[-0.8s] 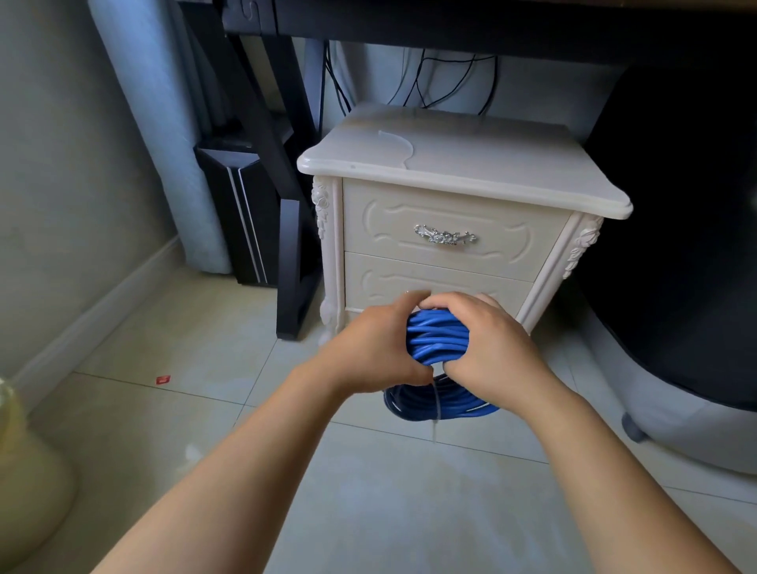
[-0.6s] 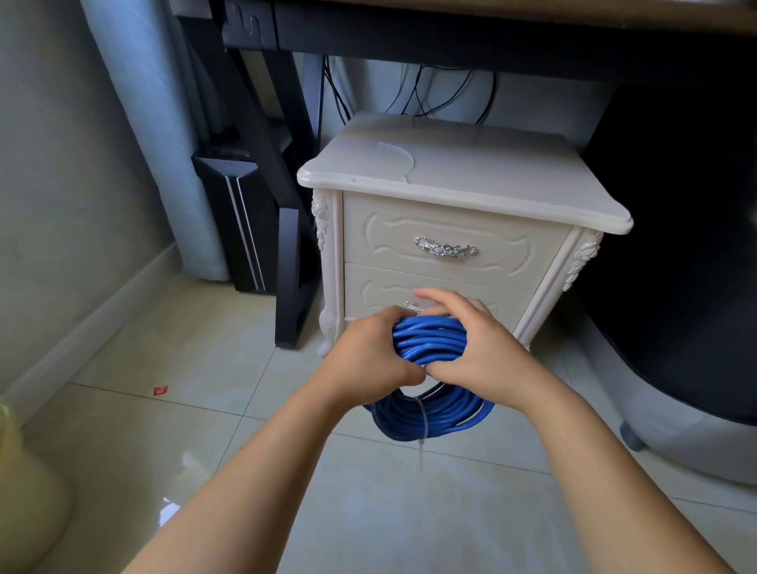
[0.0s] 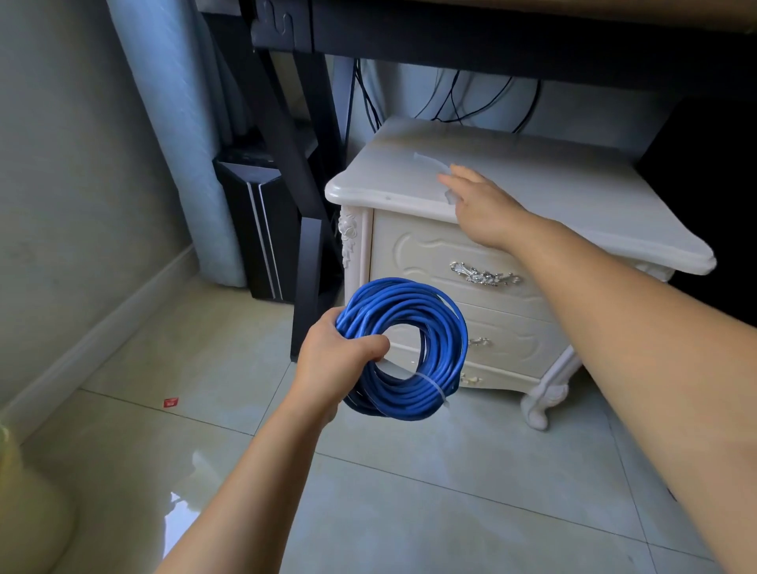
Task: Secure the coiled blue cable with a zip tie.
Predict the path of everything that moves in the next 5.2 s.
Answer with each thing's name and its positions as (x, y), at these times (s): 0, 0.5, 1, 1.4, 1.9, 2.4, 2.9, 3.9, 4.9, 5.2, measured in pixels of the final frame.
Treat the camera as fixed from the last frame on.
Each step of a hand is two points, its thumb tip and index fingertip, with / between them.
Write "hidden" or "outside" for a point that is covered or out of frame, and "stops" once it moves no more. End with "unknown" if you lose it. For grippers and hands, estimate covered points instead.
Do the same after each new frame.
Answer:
coiled blue cable: (402, 348) (408, 355) (437, 380) (475, 421) (501, 444) (511, 461) (550, 505) (557, 510) (551, 515) (550, 521)
white zip tie: (440, 165) (469, 165) (523, 354) (546, 461) (504, 461) (543, 435) (561, 449) (567, 448) (565, 451) (561, 458)
left hand: (381, 352)/(371, 325) (386, 358)/(376, 332) (415, 383)/(403, 361) (451, 421)/(440, 393) (485, 453)/(470, 387) (501, 467)/(480, 354) (523, 501)/(531, 391) (526, 512)/(549, 402) (522, 513)/(559, 420) (565, 522)/(563, 428)
right hand: (461, 198)/(440, 177) (464, 208)/(453, 207) (628, 282)/(628, 271) (587, 396)/(572, 396) (530, 436)/(511, 439) (552, 417)/(557, 426) (551, 421)/(560, 450) (566, 438)/(560, 439) (563, 443)/(554, 437) (552, 429)/(550, 439)

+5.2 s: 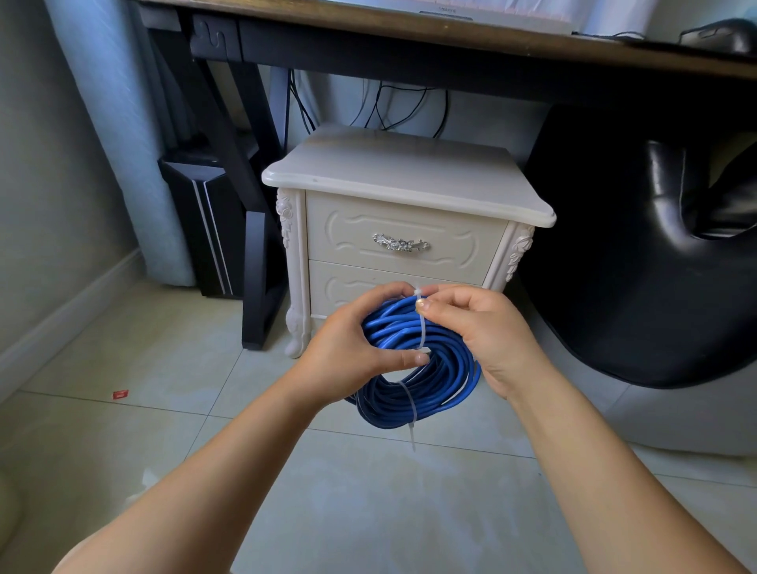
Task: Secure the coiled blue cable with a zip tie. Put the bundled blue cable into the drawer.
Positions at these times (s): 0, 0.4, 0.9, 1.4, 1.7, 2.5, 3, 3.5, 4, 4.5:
coiled blue cable: (415, 361) (411, 359) (406, 360) (369, 323) (348, 308) (370, 286) (409, 208) (404, 253) (409, 237) hidden
white zip tie: (422, 322) (420, 319) (415, 310) (345, 275) (316, 266) (323, 239) (358, 241) (384, 242) (390, 220) hidden
white drawer with silver handle: (401, 243) (401, 243) (401, 243) (401, 243) (397, 241) (389, 300) (389, 300) (389, 300) (399, 290) (401, 242)
left hand: (423, 358)/(417, 296) (427, 350)/(418, 293) (419, 336)/(409, 293) (358, 286)/(342, 267) (325, 272)/(321, 259) (335, 241)/(340, 236) (334, 239)/(343, 244) (347, 260)/(349, 260) (360, 272)/(355, 257) (373, 265)/(374, 227)
right hand: (417, 305)/(415, 311) (415, 288)/(409, 285) (419, 283)/(411, 286) (435, 263)/(426, 250) (411, 256)/(405, 236) (424, 222)/(392, 258) (428, 204)/(424, 210) (427, 235)/(425, 243) (432, 284)/(437, 288) (423, 272)/(427, 235)

